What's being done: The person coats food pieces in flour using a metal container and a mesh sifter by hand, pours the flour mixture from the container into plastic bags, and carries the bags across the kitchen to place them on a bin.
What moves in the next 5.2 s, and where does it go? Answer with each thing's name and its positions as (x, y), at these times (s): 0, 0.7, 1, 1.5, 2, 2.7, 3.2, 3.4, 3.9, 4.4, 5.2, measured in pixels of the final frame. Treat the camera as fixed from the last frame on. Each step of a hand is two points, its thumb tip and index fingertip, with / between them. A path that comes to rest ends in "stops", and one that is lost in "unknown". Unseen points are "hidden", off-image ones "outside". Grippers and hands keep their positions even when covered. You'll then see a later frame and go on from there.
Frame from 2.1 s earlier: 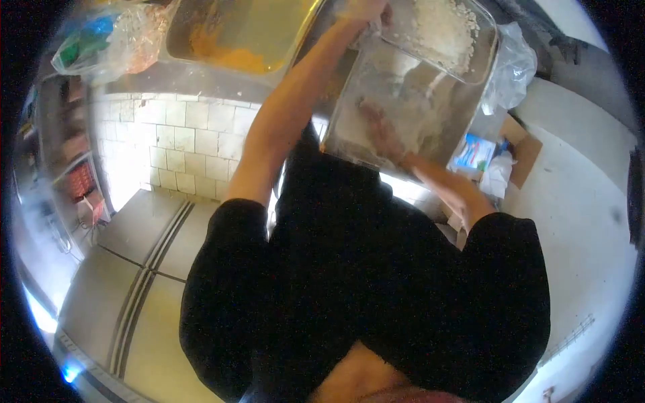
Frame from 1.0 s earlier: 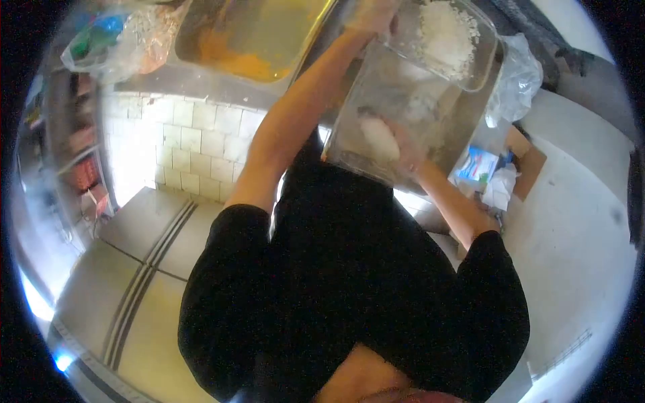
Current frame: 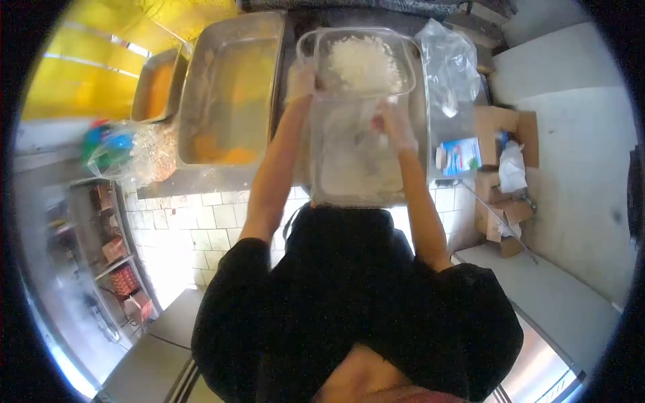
right hand: (384, 101)/(380, 112) (394, 147)/(396, 146) (400, 135)/(401, 137) (360, 192)/(360, 185) (362, 172)/(366, 157) (333, 173)/(327, 166) (334, 185)/(327, 183) (330, 191)/(322, 186) (348, 194)/(336, 173) (378, 87)/(374, 63) (391, 143)/(392, 145)

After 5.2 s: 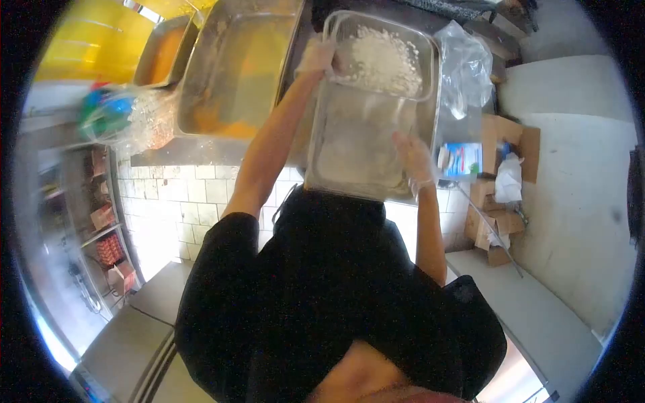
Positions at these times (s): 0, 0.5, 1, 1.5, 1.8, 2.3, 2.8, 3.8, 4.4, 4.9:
left hand: (330, 44)/(330, 44) (338, 40)/(341, 52) (343, 49)/(337, 52) (329, 41)/(337, 60) (335, 44)/(338, 61) (329, 42)/(335, 55) (326, 40)/(331, 49) (324, 39)/(329, 44) (326, 42)/(332, 52) (335, 52)/(335, 62)
right hand: (400, 136)/(399, 138) (398, 150)/(397, 147) (389, 145)/(392, 133) (357, 180)/(357, 176) (339, 157)/(336, 149) (331, 154)/(324, 144) (328, 173)/(323, 165) (340, 174)/(333, 165) (349, 162)/(346, 148) (390, 58)/(396, 49)

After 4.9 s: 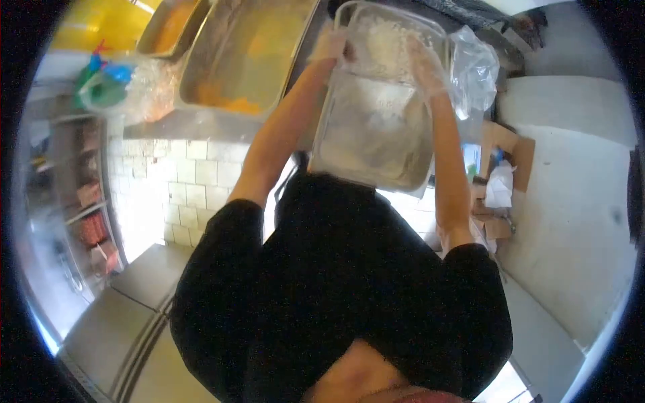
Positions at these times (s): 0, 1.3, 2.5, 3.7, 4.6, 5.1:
rectangular wire mesh sifter: (391, 44) (394, 49) (399, 52) (364, 76) (139, 83) (128, 76)
clear plastic bag of food scraps: (143, 91) (143, 91) (143, 91) (143, 91) (107, 118) (94, 114)
left hand: (355, 38)/(353, 48) (349, 26)/(348, 38) (349, 31)/(351, 45) (291, 53)/(288, 62) (86, 99)/(91, 101) (79, 91)/(80, 95)
right hand: (409, 51)/(414, 43) (431, 134)/(425, 127) (339, 138)/(335, 124) (420, 78)/(413, 77) (154, 58)/(159, 61) (130, 52)/(138, 43)

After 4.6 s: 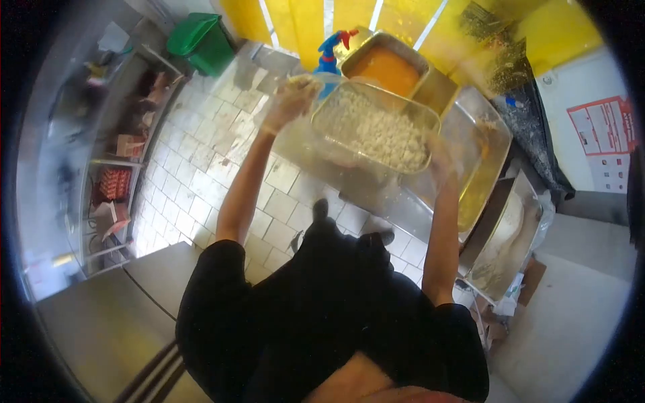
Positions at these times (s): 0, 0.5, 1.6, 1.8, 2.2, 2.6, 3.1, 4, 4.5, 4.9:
rectangular wire mesh sifter: (376, 129) (376, 114) (310, 112) (310, 108) (326, 104) (344, 92) (441, 124) (432, 326) (398, 337) (371, 318)
clear plastic bag of food scraps: (328, 136) (354, 136) (325, 131) (318, 133) (326, 133) (322, 131) (329, 134) (338, 173) (265, 278) (294, 231)
left hand: (314, 86)/(317, 94) (342, 77)/(342, 86) (297, 69)/(298, 78) (293, 75)/(295, 84) (298, 75)/(300, 80) (297, 70)/(300, 71) (329, 90)/(330, 84) (304, 103)/(315, 86) (244, 237)/(241, 231) (281, 207)/(285, 207)
right hand: (425, 132)/(417, 133) (410, 102)/(413, 96) (335, 89)/(326, 76) (346, 86)/(347, 80) (340, 60)/(346, 51) (376, 52)/(383, 41) (543, 121)/(538, 103) (467, 358)/(474, 355) (433, 334)/(439, 329) (392, 321)/(396, 331)

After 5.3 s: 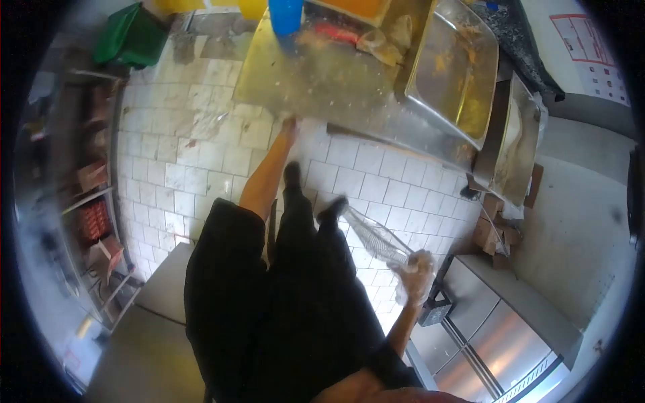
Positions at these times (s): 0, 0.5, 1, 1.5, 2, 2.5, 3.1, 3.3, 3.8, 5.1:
rectangular wire mesh sifter: (378, 239) (355, 150) (327, 101) (212, 145) (93, 211) (26, 187) (30, 152) (31, 149) hidden hidden
clear plastic bag of food scraps: (310, 136) hidden hidden hidden (265, 134) (265, 134) (265, 134) (265, 134) (265, 134) hidden
left hand: (301, 125)/(297, 116) (291, 116)/(291, 115) (248, 171)/(256, 167) (226, 234)/(231, 233) (198, 255)/(203, 251) (162, 265)/(169, 262) (169, 227)/(173, 222) (154, 233)/(160, 231) (233, 306)/(240, 328) (544, 208)/(542, 195)
right hand: (389, 266)/(411, 253) (373, 210)/(392, 195) (358, 169)/(374, 164) (280, 166)/(284, 143) (131, 198)/(134, 183) (43, 174)/(45, 164) (45, 146)/(43, 142) (59, 190)/(55, 188) (190, 321)/(204, 327) (508, 231)/(506, 224)

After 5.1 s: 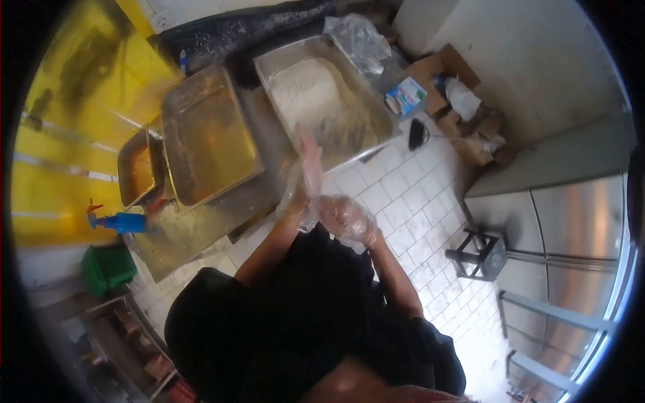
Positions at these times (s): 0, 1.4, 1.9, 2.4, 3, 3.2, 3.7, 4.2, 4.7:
left hand: (317, 149)/(321, 131) (309, 160)/(304, 167) (309, 159)/(304, 166) (308, 159)/(304, 167) (308, 157)/(305, 163) (308, 153)/(302, 160) (309, 157)/(303, 161) (310, 159)/(303, 165) (309, 153)/(302, 159)
right hand: (324, 215)/(320, 210) (331, 165)/(327, 170) (321, 95)/(317, 99) (303, 68)/(300, 65) (317, 60)/(316, 58) (299, 70)/(299, 67) (306, 66)/(302, 74) (277, 85)/(274, 88) (305, 106)/(299, 107)

